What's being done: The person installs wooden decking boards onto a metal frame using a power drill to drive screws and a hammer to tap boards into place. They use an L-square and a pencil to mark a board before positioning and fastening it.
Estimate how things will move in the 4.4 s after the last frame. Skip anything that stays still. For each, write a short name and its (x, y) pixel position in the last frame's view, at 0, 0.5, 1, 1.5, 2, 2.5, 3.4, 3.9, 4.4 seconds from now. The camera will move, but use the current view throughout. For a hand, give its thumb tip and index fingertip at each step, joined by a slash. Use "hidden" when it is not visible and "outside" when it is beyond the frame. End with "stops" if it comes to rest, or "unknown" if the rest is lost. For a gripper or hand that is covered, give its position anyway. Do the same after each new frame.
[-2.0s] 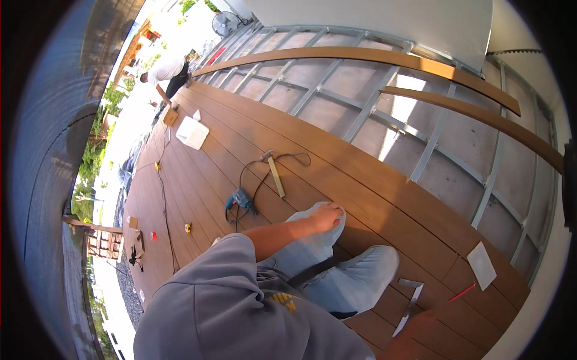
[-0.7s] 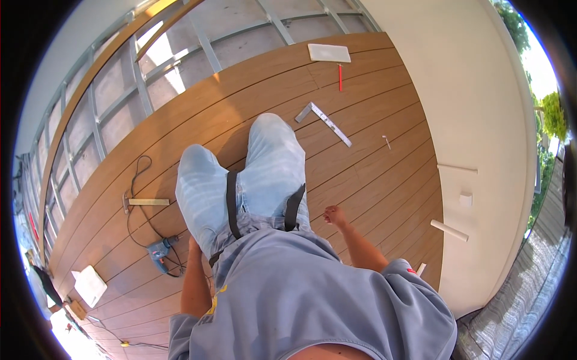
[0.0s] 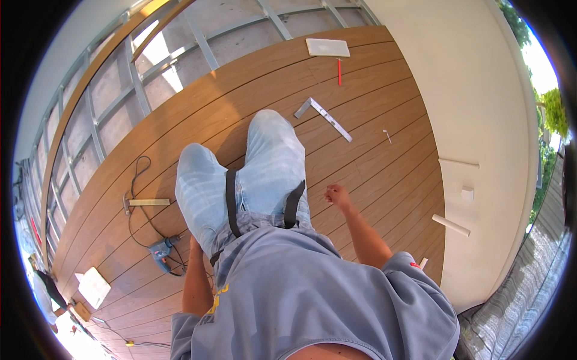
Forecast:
left hand: (207, 225)/(204, 222) (207, 224)/(205, 222) (206, 225)/(204, 222) (206, 223)/(204, 220) (205, 222)/(203, 220) (203, 228)/(202, 226) (201, 236)/(200, 234) (195, 250)/(194, 249) (191, 242)/(190, 242)
right hand: (326, 188)/(325, 187) (328, 192)/(326, 191) (327, 187)/(325, 187) (327, 190)/(325, 190) (322, 189)/(321, 189) (322, 189)/(320, 189) (318, 173)/(320, 168) (298, 86)/(310, 78) (284, 73)/(298, 63)

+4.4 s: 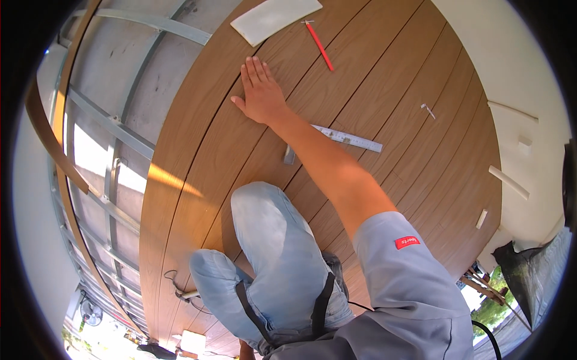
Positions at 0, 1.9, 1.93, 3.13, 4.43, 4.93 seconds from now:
red pencil: (319, 47) (319, 47) (319, 47) (319, 47) (315, 53) (294, 66)
left hand: (250, 308)/(249, 306) (248, 276)/(249, 272) (251, 273)/(252, 270) (252, 278)/(251, 273) (261, 294)/(261, 291) (253, 310)/(252, 307)
right hand: (234, 96)/(245, 65) (366, 234)/(363, 230) (375, 234)/(371, 231) (376, 221)/(377, 216) (323, 57)/(325, 47) (318, 65)/(320, 61)

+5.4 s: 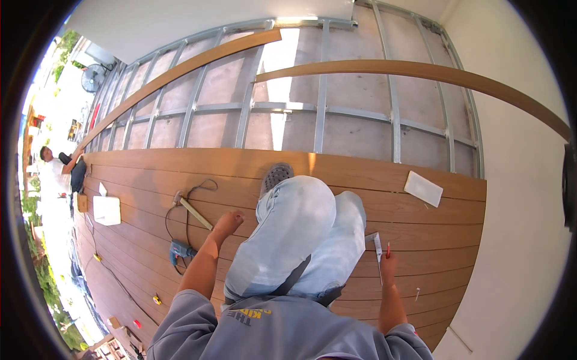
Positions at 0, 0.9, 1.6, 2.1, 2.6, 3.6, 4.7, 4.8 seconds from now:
red pencil: (388, 252) (375, 226) (376, 230) (377, 233) (377, 230) (379, 224) (380, 231) (381, 232)
long brown decking board: (153, 85) (153, 85) (153, 85) (157, 125) (161, 127) (168, 130) (213, 125) (224, 126)
left hand: (243, 217)/(242, 216) (242, 161)/(241, 163) (240, 165)/(241, 168) (224, 143)/(225, 144) (219, 123)/(219, 119) (233, 131)/(223, 126) (289, 132)/(281, 119) (300, 134)/(292, 120)
right hand: (385, 254)/(384, 257) (376, 235)/(378, 234) (377, 238)/(379, 235) (378, 240)/(377, 239) (377, 237)/(376, 235) (378, 232)/(375, 230) (377, 236)/(375, 234) (377, 237)/(376, 234)

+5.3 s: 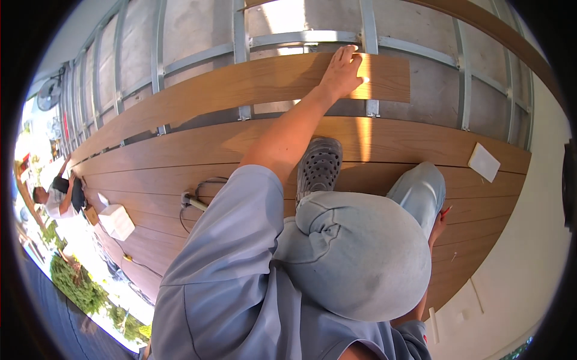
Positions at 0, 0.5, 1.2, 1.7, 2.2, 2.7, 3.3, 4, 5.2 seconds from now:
red pencil: (445, 213) (443, 177) (439, 177) (442, 180) (428, 197) stops
long brown decking board: (194, 96) (185, 113) stops
blue corded power drill: (215, 250) (215, 250) (215, 250) (214, 244) (199, 237) (218, 216) (196, 191) (223, 150) (213, 157)
left hand: (365, 78)/(360, 57) (245, 201)/(243, 195) (254, 255)/(251, 254) (213, 233)/(216, 241) (211, 240)/(190, 234) (226, 239)/(230, 192) (189, 228)/(185, 229) (182, 225)/(176, 231) unknown
right hand: (438, 210)/(435, 206) (441, 181)/(445, 178) (441, 179)/(442, 177) (423, 199)/(428, 193) (413, 192)/(418, 184) (259, 210)/(202, 187) (209, 203)/(216, 177) (231, 160)/(240, 153) (125, 219)/(126, 221)

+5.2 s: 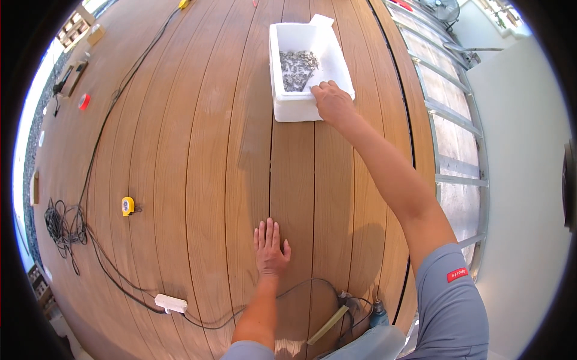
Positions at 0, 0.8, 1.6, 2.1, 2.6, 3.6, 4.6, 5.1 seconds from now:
blue corded power drill: (379, 315) (379, 315) (379, 315) (379, 315) (373, 314) (389, 350) outside outside
white foam box of clips and screws: (308, 72) (375, 242) (380, 252) stops
small screw: hidden hidden (400, 343) (358, 351) (339, 336) (323, 335) outside outside
right hand: (325, 101)/(319, 98) (350, 253)/(349, 245) (403, 347)/(401, 344) (360, 356)/(352, 357) (363, 330)/(367, 331) (381, 359)/(378, 357) outside outside

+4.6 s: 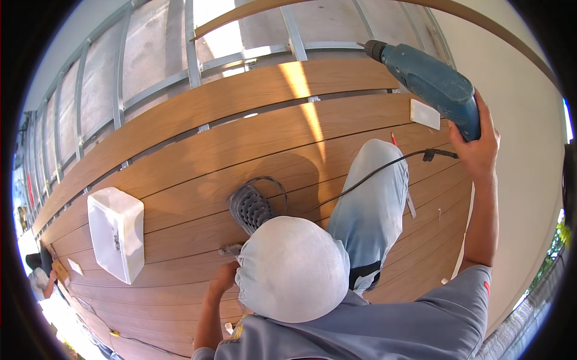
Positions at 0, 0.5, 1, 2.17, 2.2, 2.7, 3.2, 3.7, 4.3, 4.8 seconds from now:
blue corded power drill: (431, 81) (427, 91) (378, 112) (355, 110) (356, 109) (347, 97) (340, 86) (320, 77) (317, 75) (316, 74)
small screw: (247, 145) (290, 79) (319, 90) (319, 110) (320, 110) (319, 110) (316, 95) (311, 96) stops
left hand: (236, 266)/(237, 268) (288, 73)/(293, 79) (316, 81)/(320, 87) (317, 103)/(322, 107) (317, 104)/(322, 107) (317, 108)/(323, 107) (318, 93)/(316, 92) (353, 89)/(355, 78) (350, 83)/(350, 74) (349, 80)/(349, 76)
right hand: (455, 120)/(469, 83) (453, 136)/(463, 95) (391, 148)/(407, 125) (384, 148)/(374, 111) (385, 146)/(374, 109) (383, 126)/(363, 94) (378, 109)/(353, 82) (365, 114)/(362, 93) stops

